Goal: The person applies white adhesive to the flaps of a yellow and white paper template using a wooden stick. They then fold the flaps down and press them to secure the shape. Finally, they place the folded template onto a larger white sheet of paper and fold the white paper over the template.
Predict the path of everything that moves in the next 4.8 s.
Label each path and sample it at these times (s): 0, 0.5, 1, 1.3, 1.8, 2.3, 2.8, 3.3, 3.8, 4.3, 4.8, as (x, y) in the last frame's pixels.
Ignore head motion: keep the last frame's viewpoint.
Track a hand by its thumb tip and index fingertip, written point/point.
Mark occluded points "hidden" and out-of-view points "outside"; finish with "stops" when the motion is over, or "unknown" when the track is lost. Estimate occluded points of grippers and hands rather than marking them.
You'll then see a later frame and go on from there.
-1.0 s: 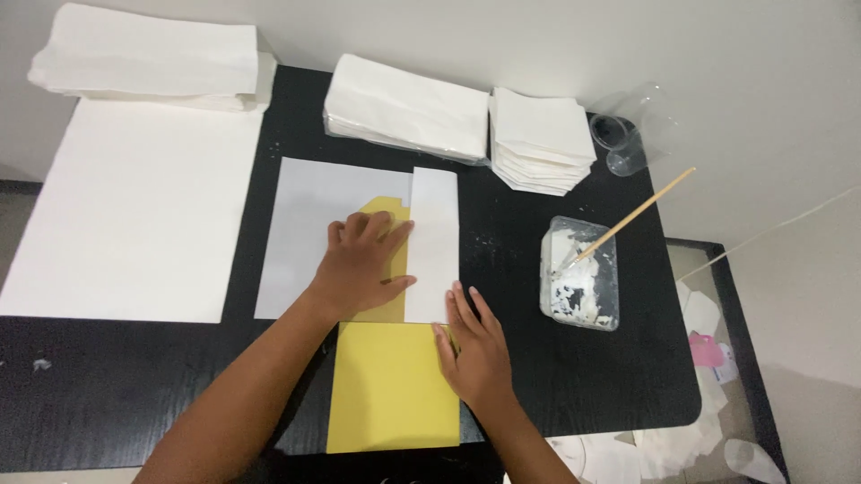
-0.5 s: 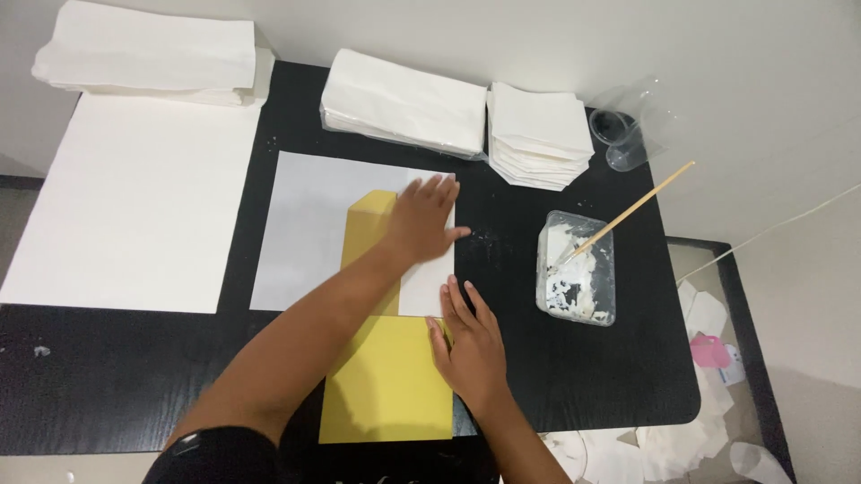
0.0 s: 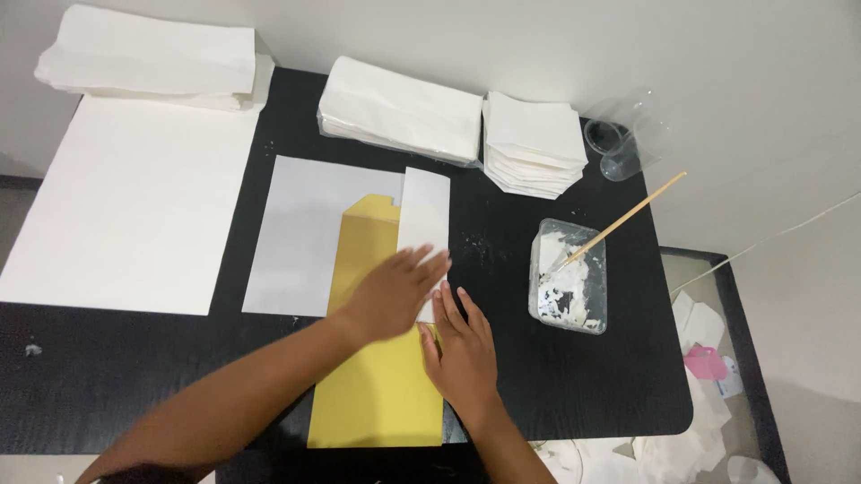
white paper sheet with folded flaps: (350, 239) (352, 239) (350, 241) (350, 240) (357, 242) (366, 246) (368, 243) (384, 244) (393, 246) stops
left hand: (426, 298)/(449, 265) (459, 226)/(455, 190) (407, 318)/(414, 298) (406, 316)/(415, 296) (325, 236)/(290, 193) (337, 239)/(336, 209) (332, 229)/(295, 199) (339, 214)/(333, 219) (369, 212)/(369, 228) (404, 236)/(399, 254) (410, 233)/(404, 252)
right hand: (422, 328)/(435, 292) (424, 329)/(436, 294) (427, 307)/(431, 293) (405, 232)/(410, 200) (405, 232)/(411, 202) (404, 233)/(410, 202) (404, 234)/(411, 202) (407, 235)/(413, 204) (405, 235)/(412, 204) (415, 236)/(411, 203) (416, 236)/(412, 204)

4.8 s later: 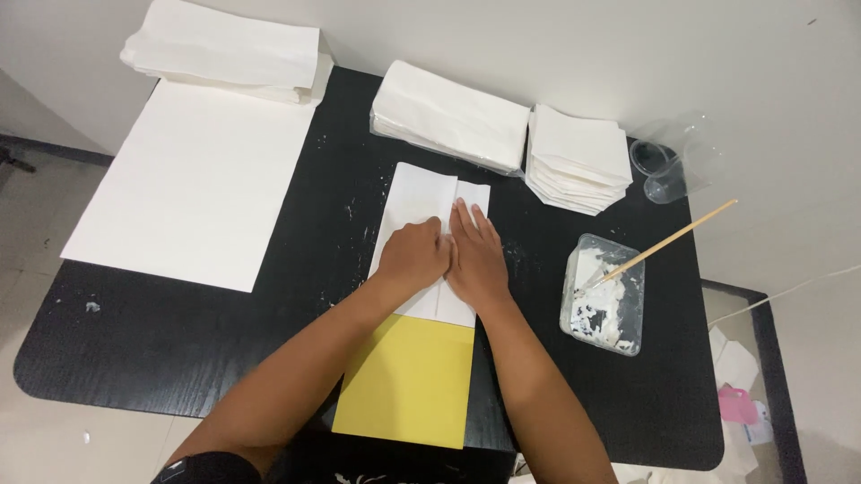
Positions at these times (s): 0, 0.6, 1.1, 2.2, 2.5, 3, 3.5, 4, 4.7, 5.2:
white paper sheet with folded flaps: (430, 245) (429, 247) (429, 246) (420, 240) (420, 244) (443, 251) (482, 269) stops
yellow card template: (414, 332) (414, 332) (414, 332) (414, 332) (414, 332) (427, 342) (466, 359) stops
left hand: (446, 235)/(437, 253) (442, 269)/(436, 218) (441, 269)/(436, 218) (423, 258)/(406, 230) (430, 265)/(415, 219) (460, 275)/(451, 220) (498, 293)/(490, 238) (479, 243)/(468, 200) (478, 242)/(467, 199) (481, 350)/(448, 285)
right hand: (451, 239)/(450, 207) (441, 237)/(445, 207) (438, 234)/(443, 207) (365, 199)/(385, 193) (370, 194)/(387, 178) (435, 385)/(429, 358) (490, 343)/(503, 308) (478, 354)/(470, 329) (484, 351)/(476, 327) (494, 344)/(497, 316)

